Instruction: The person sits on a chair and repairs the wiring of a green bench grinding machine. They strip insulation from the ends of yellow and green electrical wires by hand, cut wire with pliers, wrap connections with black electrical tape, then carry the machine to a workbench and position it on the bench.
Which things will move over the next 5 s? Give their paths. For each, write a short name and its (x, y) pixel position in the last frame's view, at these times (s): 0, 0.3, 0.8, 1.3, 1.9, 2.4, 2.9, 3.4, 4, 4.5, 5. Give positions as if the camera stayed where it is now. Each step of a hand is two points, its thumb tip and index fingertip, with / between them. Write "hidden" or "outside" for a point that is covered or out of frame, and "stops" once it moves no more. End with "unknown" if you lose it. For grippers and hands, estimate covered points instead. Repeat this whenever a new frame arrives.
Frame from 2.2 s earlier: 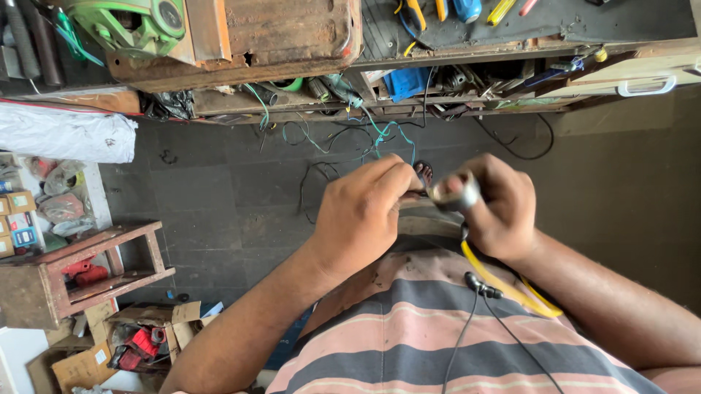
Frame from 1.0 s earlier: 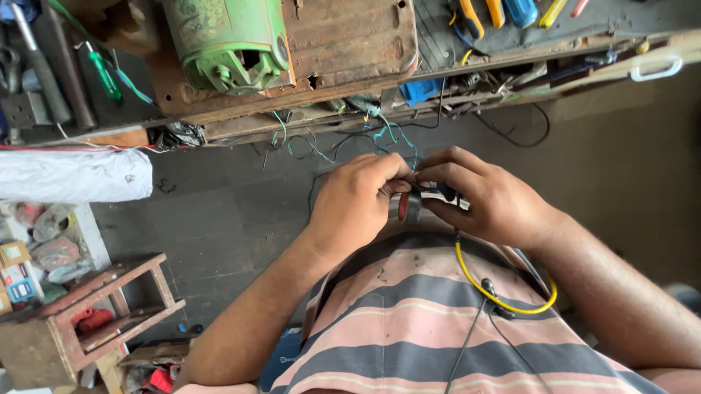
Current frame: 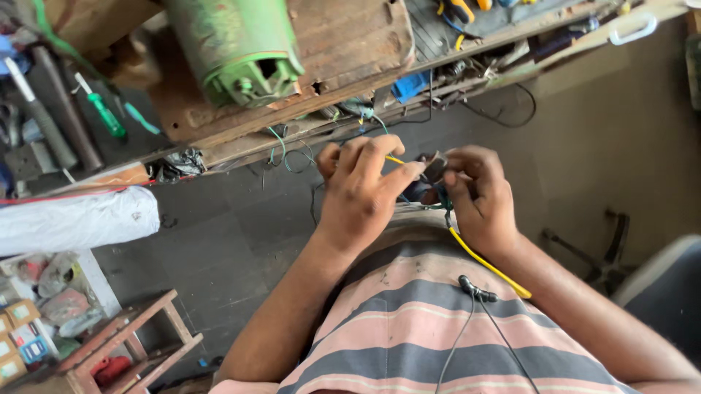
roll of black electrical tape: (434, 167) (417, 185) (442, 165) (485, 121) (495, 136) (515, 128) (483, 128) (507, 177) (505, 188) (495, 168) (531, 177)
teal cable with yellow wire ends: (447, 208) (449, 202) (466, 181) (503, 166) (528, 155) (543, 135) (538, 169) (551, 169) (573, 179) (571, 184) (544, 177)
left hand: (405, 175)/(416, 167) (416, 171)/(403, 156) (443, 196)/(436, 174) (465, 145)/(479, 109) (479, 152)/(483, 127) (496, 123)/(512, 101) (506, 130)/(480, 110) (506, 182)/(500, 150) (525, 197)/(517, 158) (526, 195)/(492, 149) (517, 175)/(554, 157)
right hand: (443, 178)/(450, 161) (433, 179)/(421, 164) (452, 154)/(450, 153) (481, 154)/(473, 145) (506, 137)/(501, 126) (512, 116)/(499, 122) (511, 156)/(508, 145) (525, 157)/(519, 144) (541, 171)/(525, 163) (543, 169)/(524, 163) (516, 157)/(512, 156)

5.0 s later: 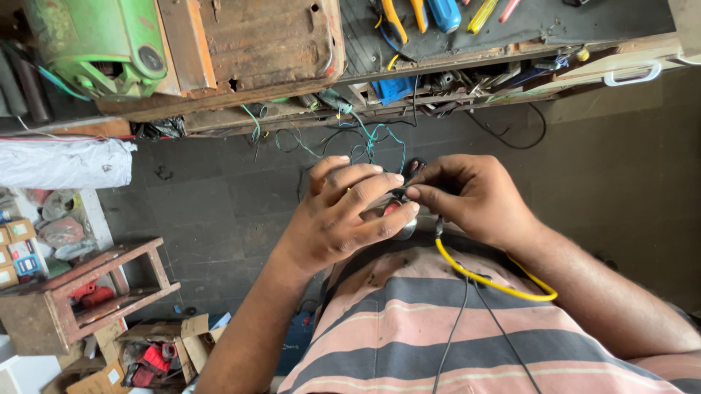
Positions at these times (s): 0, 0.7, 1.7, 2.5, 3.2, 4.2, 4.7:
roll of black electrical tape: (400, 221) (403, 167) (437, 182) (414, 229) (427, 206) (400, 241) (343, 202)
teal cable with yellow wire ends: (440, 220) (436, 227) (447, 218) (435, 229) (456, 232) (430, 237) (374, 232)
left hand: (397, 214)/(415, 208) (395, 192)/(393, 178) (399, 205)/(410, 194) (400, 210)/(407, 203) (408, 230)/(437, 214) (389, 239)/(404, 221) (343, 209)/(332, 167)
right hand: (418, 194)/(416, 191) (421, 205)/(425, 194) (433, 176)/(438, 174) (430, 229)/(422, 200) (423, 201)/(429, 196) (419, 216)/(419, 211) (361, 234)/(361, 219)

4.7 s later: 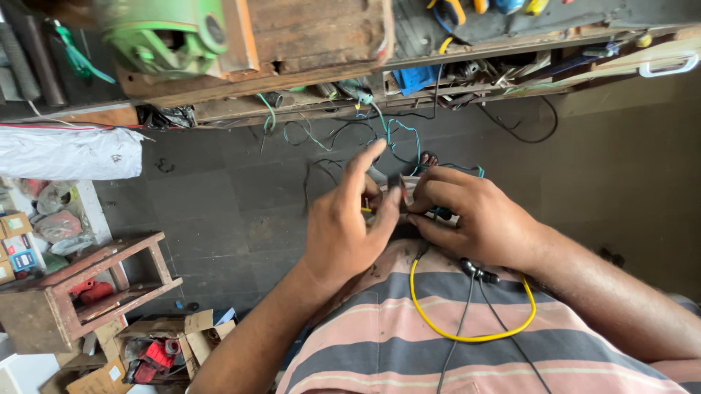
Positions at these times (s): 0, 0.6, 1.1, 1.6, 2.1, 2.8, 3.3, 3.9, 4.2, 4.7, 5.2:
roll of black electrical tape: (398, 193) (356, 215) (321, 206) (360, 201) (434, 202) (447, 203) (489, 213) (467, 198) (482, 209) (473, 212) (432, 207)
teal cable with yellow wire ends: (433, 224) (388, 224) (351, 249) (388, 226) (460, 207) (499, 217) (529, 206) (506, 221) (509, 215) (505, 216) (477, 223)
left hand: (397, 200)/(387, 155) (350, 225)/(361, 190) (337, 236)/(329, 194) (361, 243)/(358, 174) (420, 198)/(446, 174) (477, 203)/(462, 168) (474, 210)/(499, 194) (479, 181)/(465, 171) (501, 243)/(474, 181) (459, 205)/(475, 190) (454, 221)/(431, 183)
right hand: (417, 226)/(418, 211) (379, 200)/(380, 191) (350, 233)/(352, 220) (387, 203)/(385, 186) (450, 182)/(448, 172) (480, 210)/(483, 196) (501, 191)/(496, 178) (491, 207)/(493, 198) (495, 194)/(498, 180) (488, 190)/(481, 174) (468, 205)/(461, 188)

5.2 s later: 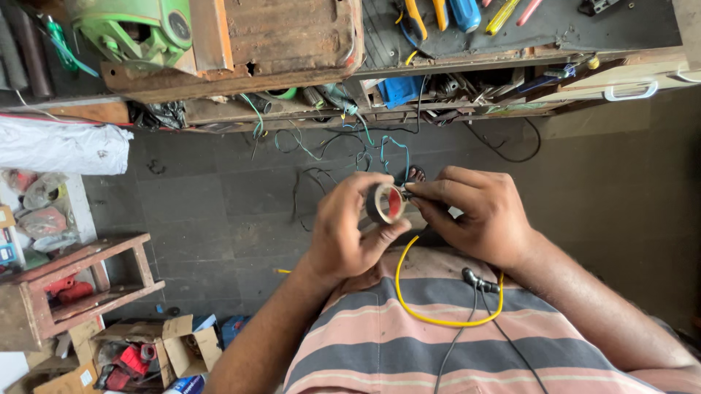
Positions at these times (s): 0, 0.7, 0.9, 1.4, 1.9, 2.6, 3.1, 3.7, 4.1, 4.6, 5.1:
roll of black electrical tape: (384, 204) (331, 172) (349, 161) (325, 205) (303, 216) (296, 204) (289, 192) (240, 249) (142, 314) (27, 250) outside
teal cable with yellow wire ends: (429, 222) (354, 220) (363, 203) (326, 217) (304, 220) (355, 205) (379, 197) (322, 227) (232, 253) (102, 235) (71, 159)
left hand: (404, 218)/(384, 181) (329, 163)/(326, 173) (318, 200)/(322, 187) (330, 195)/(340, 191) (298, 215)/(308, 206) (312, 226)/(308, 222) (277, 191)/(309, 175) (207, 258)/(248, 225) (122, 334)/(146, 290) (22, 265)/(31, 235) outside
right hand: (422, 205)/(414, 188) (348, 198)/(341, 179) (364, 172)/(364, 160) (333, 204)/(328, 195) (313, 216)/(312, 206) (358, 169)/(354, 163) (376, 178)/(388, 179) (344, 215)/(352, 228) (244, 228)/(234, 227) (102, 218)/(80, 195) (69, 147)/(55, 121)

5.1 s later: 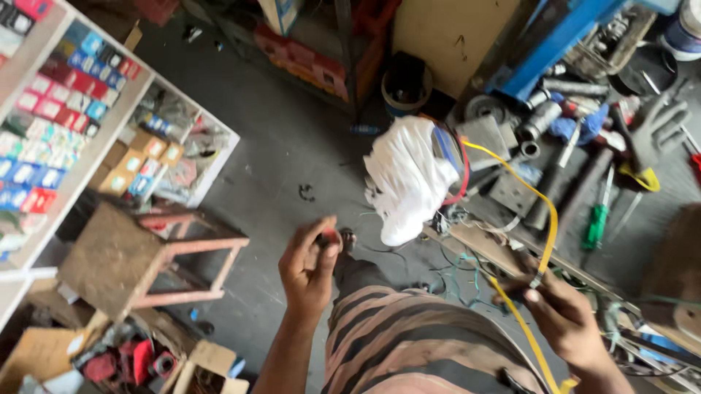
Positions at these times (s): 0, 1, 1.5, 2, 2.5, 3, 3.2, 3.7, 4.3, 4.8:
teal cable with yellow wire ends: (509, 298) outside outside outside outside outside outside outside outside outside
left hand: (334, 243)/(327, 219) (346, 219)/(340, 219) outside outside outside outside outside outside outside outside
right hand: (529, 295)/(520, 259) outside outside outside outside outside outside outside outside outside

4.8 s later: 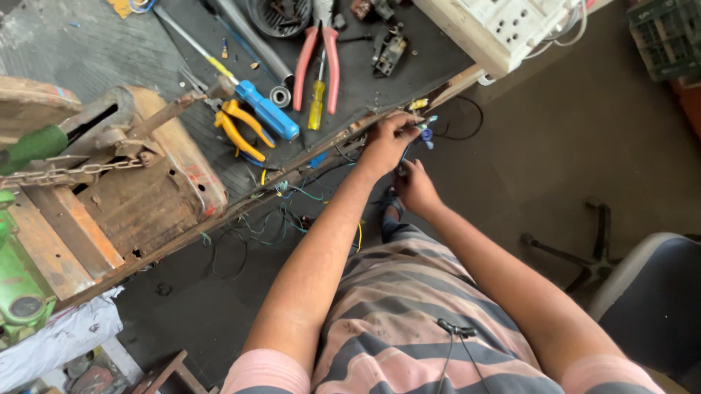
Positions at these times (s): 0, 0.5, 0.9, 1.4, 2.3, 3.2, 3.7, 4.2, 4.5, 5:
teal cable with yellow wire ends: (407, 153) (435, 156) (417, 146) (400, 134) stops
left hand: (434, 114)/(433, 99) (426, 114)/(420, 94) (414, 126)/(396, 101) (264, 288)/(257, 282) (147, 326)/(139, 315) outside unknown
right hand: (383, 166)/(379, 142) (438, 166)/(420, 149) (432, 168)/(426, 131) (444, 241)/(445, 223) (305, 245)/(317, 239) (258, 200)/(248, 185) (291, 111)/(282, 103) outside outside unknown

